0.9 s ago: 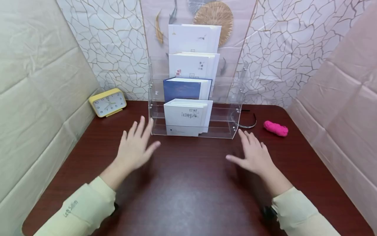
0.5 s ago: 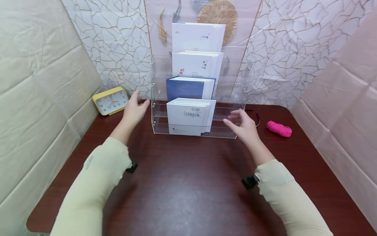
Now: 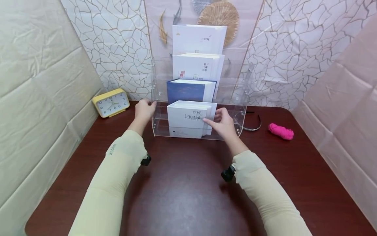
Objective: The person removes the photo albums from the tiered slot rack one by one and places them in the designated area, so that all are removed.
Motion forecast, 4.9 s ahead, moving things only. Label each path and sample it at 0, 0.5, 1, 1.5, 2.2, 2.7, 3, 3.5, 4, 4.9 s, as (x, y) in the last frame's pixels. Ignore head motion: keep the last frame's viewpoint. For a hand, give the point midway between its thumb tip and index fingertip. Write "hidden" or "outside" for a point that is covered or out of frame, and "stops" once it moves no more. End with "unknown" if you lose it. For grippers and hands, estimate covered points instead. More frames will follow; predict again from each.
white photo album with black calligraphy: (191, 120) (191, 120) (191, 120) (191, 120) (188, 119) (187, 119) (186, 118) (188, 116) (192, 110) (195, 106)
right hand: (212, 117) (210, 118) (207, 117) (206, 116) (205, 114) (204, 113) (204, 113) (206, 110) (211, 104) (215, 100)

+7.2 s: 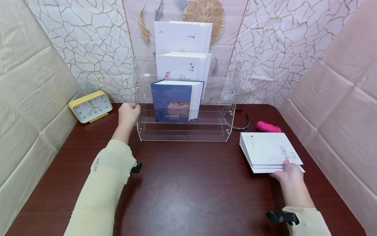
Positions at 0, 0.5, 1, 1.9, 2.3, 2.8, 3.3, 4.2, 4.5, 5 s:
blue photo album: (177, 102) (177, 102) (177, 102) (177, 102) (177, 102) (177, 102) (177, 102) (172, 100) (163, 96) (165, 97)

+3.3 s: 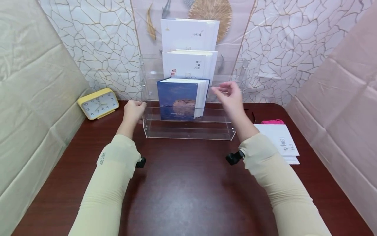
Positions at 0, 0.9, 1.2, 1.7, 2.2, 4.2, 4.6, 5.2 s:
blue photo album: (183, 100) (178, 98) (169, 94) (170, 95) (177, 90) hidden (280, 170) (283, 174)
right hand: (220, 87) (199, 90) (189, 83) (190, 87) (199, 82) unknown

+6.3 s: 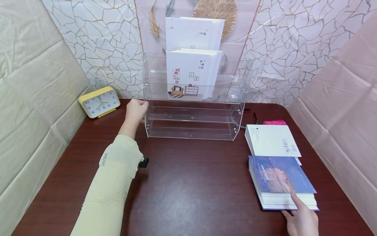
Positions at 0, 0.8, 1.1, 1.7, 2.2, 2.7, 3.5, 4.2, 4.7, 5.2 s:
white photo album with yellow armchair drawing: (192, 75) (192, 75) (192, 75) (192, 75) (192, 75) (192, 75) (192, 75) (193, 76) (193, 76) (185, 71)

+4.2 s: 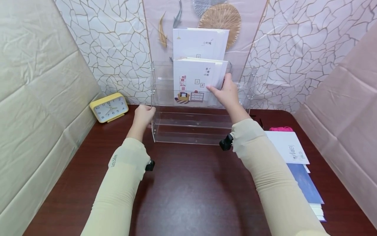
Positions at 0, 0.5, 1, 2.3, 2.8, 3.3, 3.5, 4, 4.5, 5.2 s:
white photo album with yellow armchair drawing: (199, 83) (199, 83) (191, 78) (195, 59) (204, 56) (219, 53) (228, 53) (240, 74) (233, 117) (224, 165)
right hand: (218, 83) (218, 83) (214, 75) (219, 51) (228, 48) (244, 46) (254, 48) (265, 70) (259, 113) (244, 157)

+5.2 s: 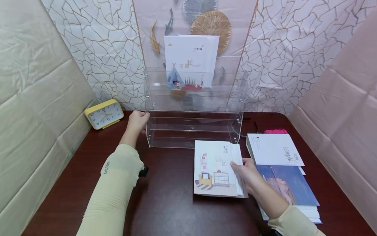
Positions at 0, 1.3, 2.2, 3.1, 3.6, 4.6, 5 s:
white photo album with blue teepee drawing: (190, 62) (190, 62) (190, 62) (190, 62) (183, 58) (194, 43) (200, 40)
right hand: (239, 160) (238, 170) (230, 94) (209, 59) (202, 49) (212, 39) (220, 35)

